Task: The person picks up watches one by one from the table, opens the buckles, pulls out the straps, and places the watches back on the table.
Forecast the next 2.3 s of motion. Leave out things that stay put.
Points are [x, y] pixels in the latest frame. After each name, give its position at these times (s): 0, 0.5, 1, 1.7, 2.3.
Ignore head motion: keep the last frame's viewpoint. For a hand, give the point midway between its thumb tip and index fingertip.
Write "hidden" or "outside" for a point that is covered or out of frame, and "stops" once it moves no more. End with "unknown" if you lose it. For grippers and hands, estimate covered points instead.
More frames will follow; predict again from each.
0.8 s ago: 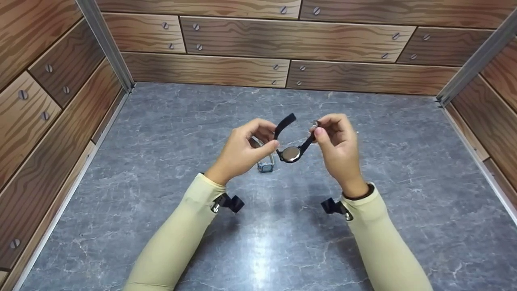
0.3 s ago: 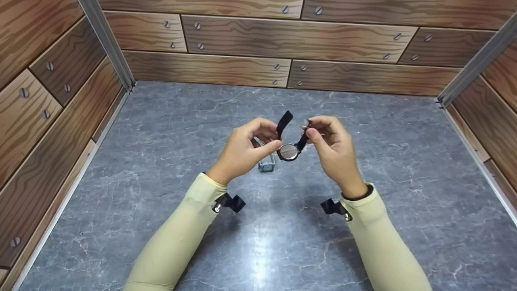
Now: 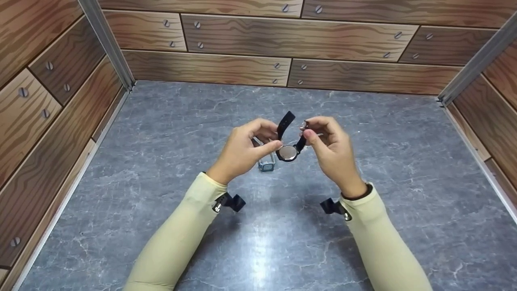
left hand: [288, 142] [288, 143] [296, 148] [289, 150] [284, 153]
right hand: [311, 132] [306, 137] [304, 140] [302, 144] [301, 149]

